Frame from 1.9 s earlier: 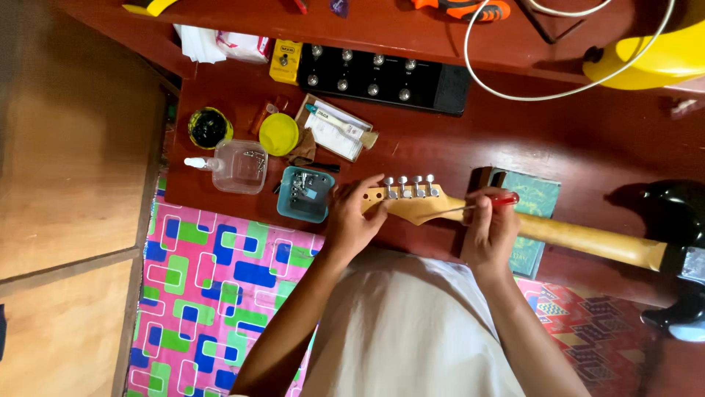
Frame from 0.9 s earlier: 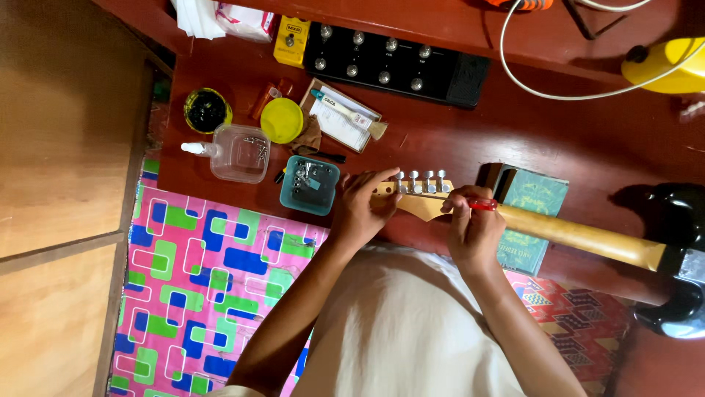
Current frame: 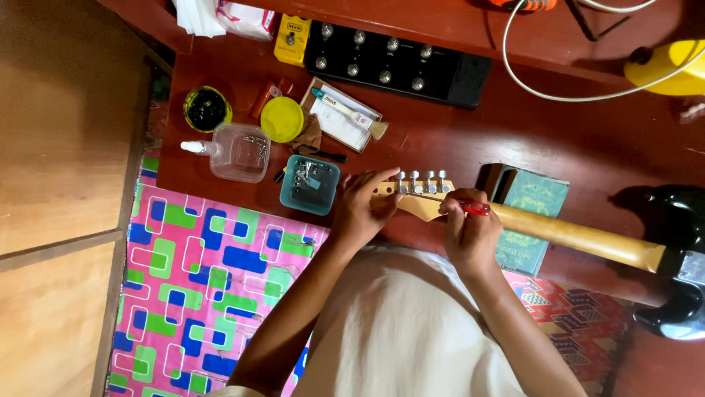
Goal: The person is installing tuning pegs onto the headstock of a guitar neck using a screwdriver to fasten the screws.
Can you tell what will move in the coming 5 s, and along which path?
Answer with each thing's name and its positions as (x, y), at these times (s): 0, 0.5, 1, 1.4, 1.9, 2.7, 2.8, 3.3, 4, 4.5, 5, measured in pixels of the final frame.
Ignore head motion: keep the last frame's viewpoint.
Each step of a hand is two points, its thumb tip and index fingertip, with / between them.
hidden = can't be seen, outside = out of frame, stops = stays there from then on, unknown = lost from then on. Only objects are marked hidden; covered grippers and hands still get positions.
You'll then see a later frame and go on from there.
red-handled screwdriver: (459, 205) (440, 208) (438, 198) (292, 165) (258, 189) (281, 189) (302, 192) (357, 194) (359, 191) (363, 188) (367, 191)
chrome tuning peg: hidden hidden hidden hidden hidden (312, 198) (335, 201) (388, 194) (384, 187) stops
left hand: (400, 199)/(401, 171) (415, 206)/(427, 179) (445, 209)/(452, 189) (315, 173)/(321, 138) (264, 191)/(265, 187) (297, 199)/(312, 189) (319, 201)/(330, 191) (389, 192)/(388, 199) (382, 191)/(375, 188) (384, 192)/(375, 189) (387, 193)/(374, 199)
right hand: (449, 206)/(450, 205) (422, 206)/(434, 209) (435, 200)/(445, 202) (415, 209)/(420, 197) (319, 189)/(314, 193) (322, 209)/(322, 207) (346, 215)/(341, 210) (394, 205)/(393, 204) (382, 177)/(387, 180) (382, 178)/(377, 176) (376, 175)/(373, 176)

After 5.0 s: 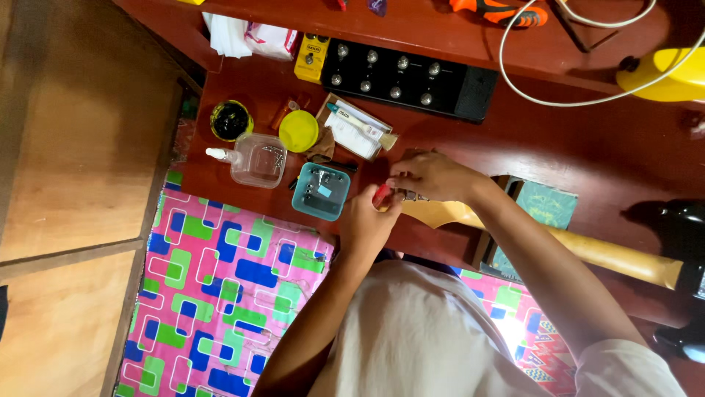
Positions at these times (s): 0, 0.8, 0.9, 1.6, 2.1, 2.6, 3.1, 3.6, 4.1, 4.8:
red-handled screwdriver: (381, 196) (376, 195) (377, 197) (329, 205) (277, 207) (258, 196) (267, 194) (316, 198) (372, 209) (376, 203)
left hand: (400, 198)/(387, 205) (394, 200)/(386, 192) (393, 200)/(387, 192) (345, 207)/(346, 193) (284, 207)/(283, 202) (268, 197)/(275, 195) (283, 197)/(283, 193) (328, 203)/(326, 198) (379, 211)/(379, 205) (378, 208)/(392, 195)
right hand: (390, 181)/(387, 182) (392, 185)/(390, 179) (392, 186)/(389, 180) (414, 192)/(417, 171) (337, 202)/(329, 203) (336, 198)/(326, 202) (337, 198)/(327, 202) (382, 213)/(399, 208) (407, 208)/(423, 201) (407, 208)/(418, 196)

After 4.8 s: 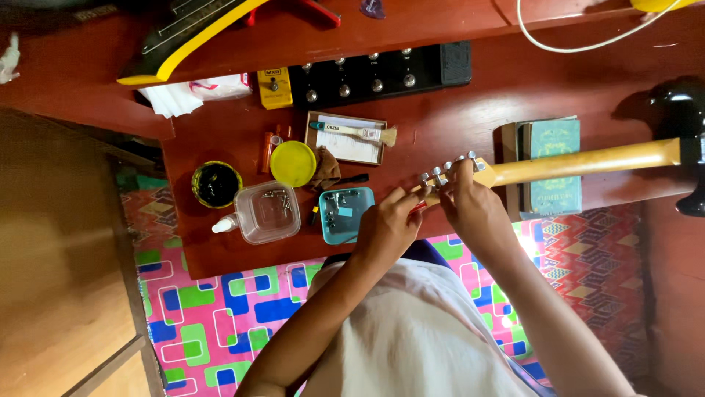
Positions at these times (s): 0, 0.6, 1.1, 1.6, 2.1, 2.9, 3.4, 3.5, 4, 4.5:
red-handled screwdriver: (416, 207) (415, 208) (422, 198) (415, 201) (500, 202) (509, 164) (508, 171) (508, 171) (506, 175) (500, 175)
left hand: (419, 211)/(429, 193) (420, 211)/(431, 193) (424, 197)/(429, 184) (426, 198)/(426, 178) (510, 227)/(491, 170) (440, 191)/(423, 168) stops
right hand: (445, 198)/(453, 182) (440, 195)/(439, 193) (442, 191)/(440, 189) (451, 198)/(445, 192) (487, 217)/(481, 214) (511, 161)/(498, 168) (510, 168)/(496, 173) (509, 168)/(496, 174) (505, 172)/(496, 174) (497, 173)/(492, 175)

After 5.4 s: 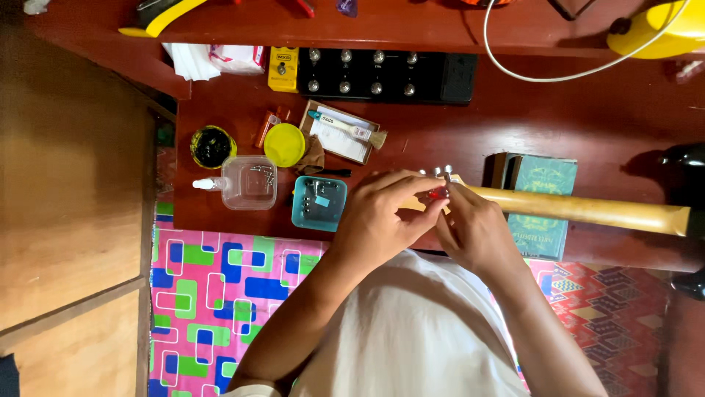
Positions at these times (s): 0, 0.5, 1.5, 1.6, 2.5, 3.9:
red-handled screwdriver: (434, 194) (425, 190) (434, 194) (427, 188) (440, 189) (444, 180)
left hand: (447, 201)/(445, 185) (436, 195)/(441, 174) (443, 201)/(440, 184) (430, 193)/(430, 176) (432, 198)/(441, 175) (395, 200)/(393, 181)
right hand: (433, 204)/(433, 206) (429, 200)/(427, 193) (413, 195)/(430, 190) (412, 195)/(422, 183) (425, 196)/(437, 185) (435, 185)/(437, 183)

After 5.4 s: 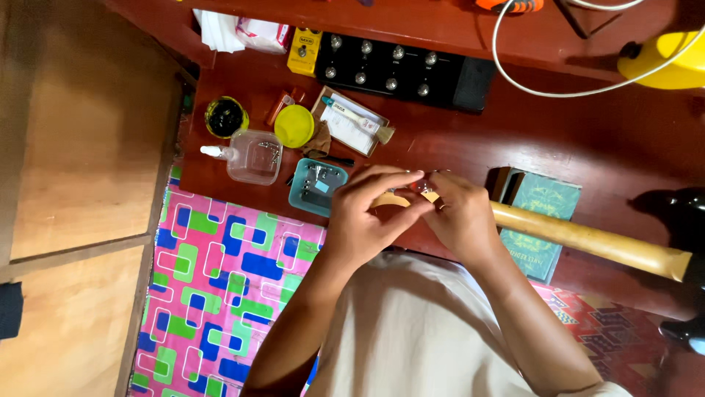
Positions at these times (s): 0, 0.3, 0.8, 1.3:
red-handled screwdriver: (423, 185) (423, 190) (410, 192) (261, 153)
left hand: (417, 195)/(418, 171) (436, 194)/(435, 178) (413, 200)/(423, 181) (273, 151)/(281, 136)
right hand: (415, 193)/(427, 193) (414, 202)/(426, 198) (409, 194)/(421, 195) (333, 190)/(326, 195)

